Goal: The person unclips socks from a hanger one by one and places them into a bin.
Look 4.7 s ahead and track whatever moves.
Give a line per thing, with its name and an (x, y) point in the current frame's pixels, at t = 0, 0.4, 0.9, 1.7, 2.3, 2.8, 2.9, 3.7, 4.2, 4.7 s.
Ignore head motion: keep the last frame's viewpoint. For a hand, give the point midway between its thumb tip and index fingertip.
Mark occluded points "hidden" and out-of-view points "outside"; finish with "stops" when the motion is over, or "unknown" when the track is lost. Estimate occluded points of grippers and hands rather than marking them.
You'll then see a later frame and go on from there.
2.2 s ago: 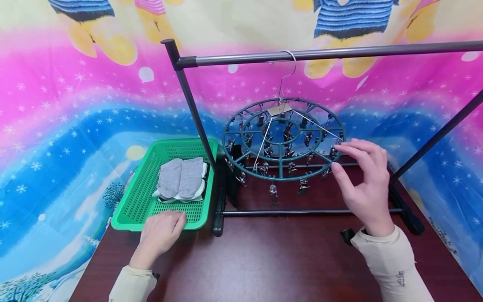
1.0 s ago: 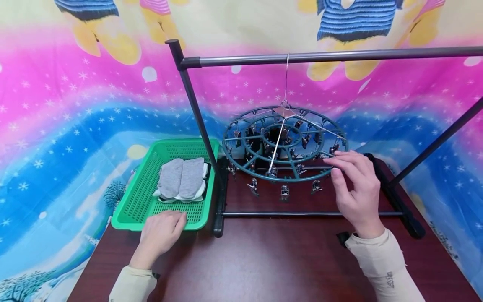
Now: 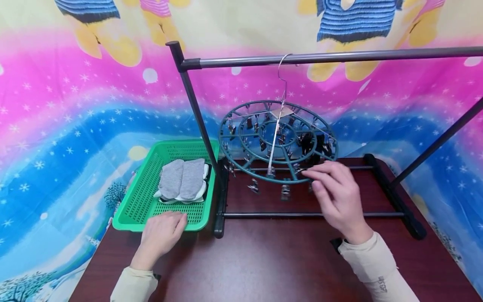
black sock: hidden (297, 200) (297, 200) (297, 200) (297, 200) (262, 224) (257, 222) (242, 231) stops
left hand: (182, 224) (182, 224) (182, 224) (187, 222) (243, 204) (256, 217) (251, 213) (235, 231) (234, 232) (232, 235)
right hand: (314, 177) (331, 157) (312, 175) (293, 182) (291, 184) (292, 183) (293, 182) (286, 191) (252, 200) (245, 196)

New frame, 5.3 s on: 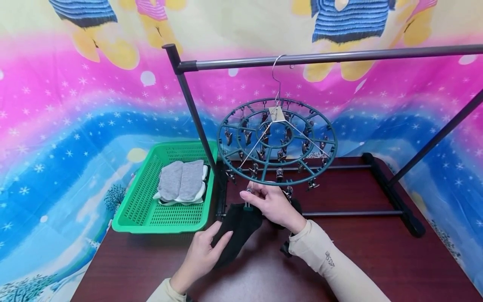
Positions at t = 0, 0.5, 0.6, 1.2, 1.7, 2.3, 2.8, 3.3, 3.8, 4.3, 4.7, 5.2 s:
black sock: (238, 231) (229, 248) (227, 249) (208, 226) (180, 178) (181, 155) (192, 157) (193, 155) (191, 165) (189, 167) stops
left hand: (233, 233) (231, 241) (229, 240) (210, 208) (181, 171) (178, 147) (192, 148) (190, 150) (189, 166) (179, 172) (175, 183) (181, 171)
right hand: (246, 196) (250, 187) (250, 187) (255, 194) (256, 195) (256, 195) (258, 195) (258, 195) (257, 195) (257, 195) (258, 196) (253, 196)

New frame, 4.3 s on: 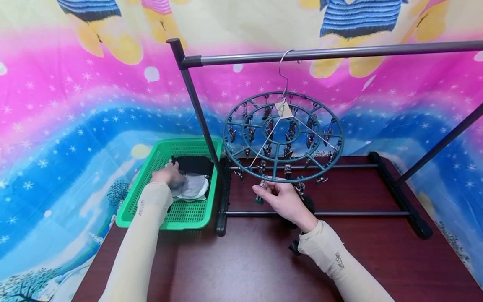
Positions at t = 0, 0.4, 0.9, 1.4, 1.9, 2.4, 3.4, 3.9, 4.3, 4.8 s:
black sock: (303, 208) (303, 208) (303, 208) (303, 208) (303, 208) (283, 215) (250, 216) (245, 222) stops
left hand: (182, 170) (179, 181) (185, 169) (198, 204) (195, 222) (194, 222) (223, 208) (241, 221) (237, 220) (235, 222)
right hand: (262, 194) (263, 195) (258, 195) (258, 194) (307, 189) (292, 195) (263, 195) stops

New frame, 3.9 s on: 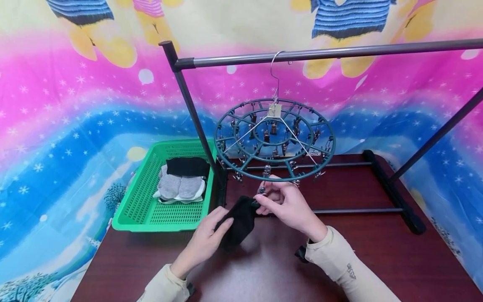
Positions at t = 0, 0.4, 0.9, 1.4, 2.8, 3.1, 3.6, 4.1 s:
black sock: (239, 221) (238, 223) (240, 222) (240, 221) (226, 236) (218, 220) (199, 194) (182, 172)
left hand: (237, 221) (233, 220) (231, 222) (233, 222) (227, 225) (218, 206) (203, 187) (183, 171)

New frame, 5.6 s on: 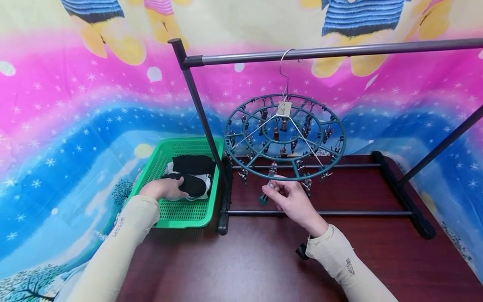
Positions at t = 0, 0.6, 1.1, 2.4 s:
black sock: (189, 185) (191, 185) (193, 171) (190, 175)
left hand: (188, 187) (187, 176) (187, 171) unknown

